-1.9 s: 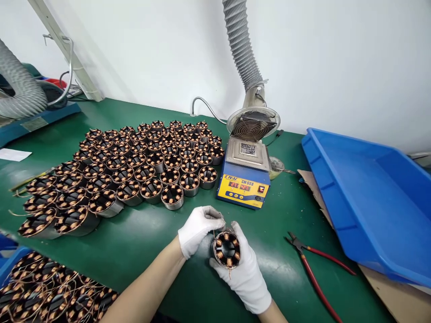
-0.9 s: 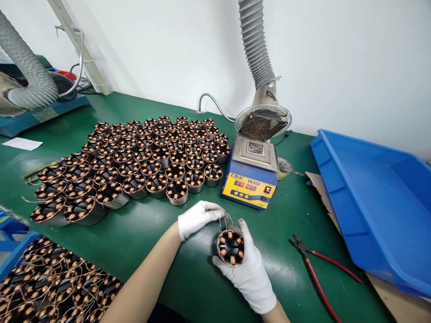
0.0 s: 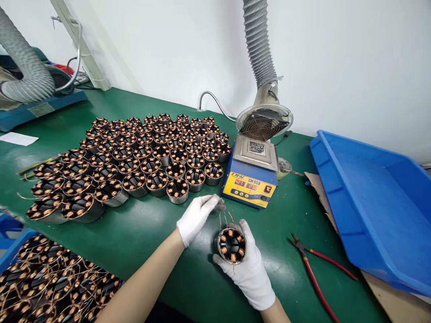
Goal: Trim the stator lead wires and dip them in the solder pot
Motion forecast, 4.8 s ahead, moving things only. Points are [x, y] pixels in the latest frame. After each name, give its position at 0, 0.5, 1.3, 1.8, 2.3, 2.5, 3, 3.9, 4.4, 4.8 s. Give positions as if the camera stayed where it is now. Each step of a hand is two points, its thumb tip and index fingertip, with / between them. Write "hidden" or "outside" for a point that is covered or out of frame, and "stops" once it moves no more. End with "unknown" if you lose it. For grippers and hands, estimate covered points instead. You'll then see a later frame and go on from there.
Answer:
copper-wound stator: [231, 245] [232, 246] [287, 147] [280, 140] [274, 143] [274, 143] [275, 141] [296, 130] [279, 137] [273, 140]
left hand: [222, 197]/[224, 204] [218, 194]/[220, 204] [225, 208]/[225, 220] [226, 213]/[226, 222] stops
right hand: [217, 249]/[243, 219] [216, 253]/[242, 222] [278, 142]/[286, 132] [268, 133]/[275, 127] [262, 137]/[269, 130] [262, 136]/[271, 129] [263, 135]/[272, 128] [294, 116]/[292, 117] [265, 128]/[274, 122] [261, 131]/[271, 125]

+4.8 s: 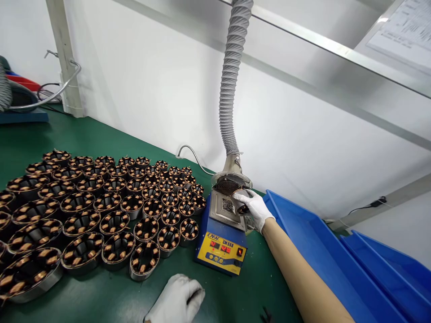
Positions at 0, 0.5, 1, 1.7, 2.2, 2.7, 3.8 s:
copper-wound stator: [241, 203] [241, 204] [255, 195] [266, 225] [254, 315] outside outside
left hand: [197, 292]/[198, 300] [198, 290]/[199, 299] [197, 291]/[199, 300] [198, 291]/[198, 299] [197, 292]/[196, 302] [199, 293]/[199, 301] [203, 305]/[204, 307]
right hand: [233, 195]/[238, 189] [233, 196]/[239, 189] [253, 185]/[254, 185] [261, 227]/[272, 213] [253, 313]/[257, 280] outside/[295, 312] outside

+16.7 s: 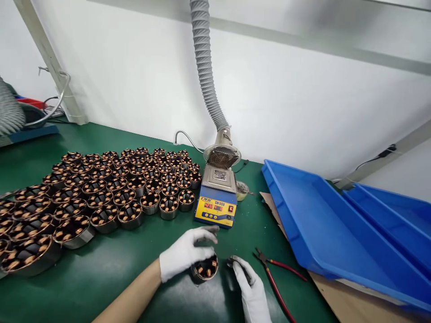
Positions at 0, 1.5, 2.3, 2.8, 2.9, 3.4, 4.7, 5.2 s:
thin metal scraper: [251, 193] [241, 181] [226, 179] [226, 177] [226, 176] [223, 172] [223, 179] [221, 178]
left hand: [213, 256]/[217, 249] [192, 216]/[187, 219] [191, 214]/[189, 216] stops
right hand: [233, 262]/[228, 258] [241, 177]/[242, 176] [238, 181]/[238, 182] unknown

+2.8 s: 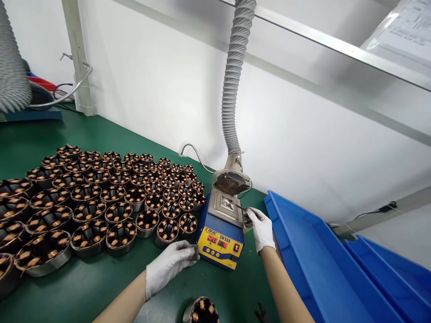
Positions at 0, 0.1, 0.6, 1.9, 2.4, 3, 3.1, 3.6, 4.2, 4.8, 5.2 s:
thin metal scraper: [239, 210] [239, 209] [236, 204] [236, 213] [235, 212] [234, 207] [231, 204] [230, 200] [232, 209] [222, 219] [252, 227]

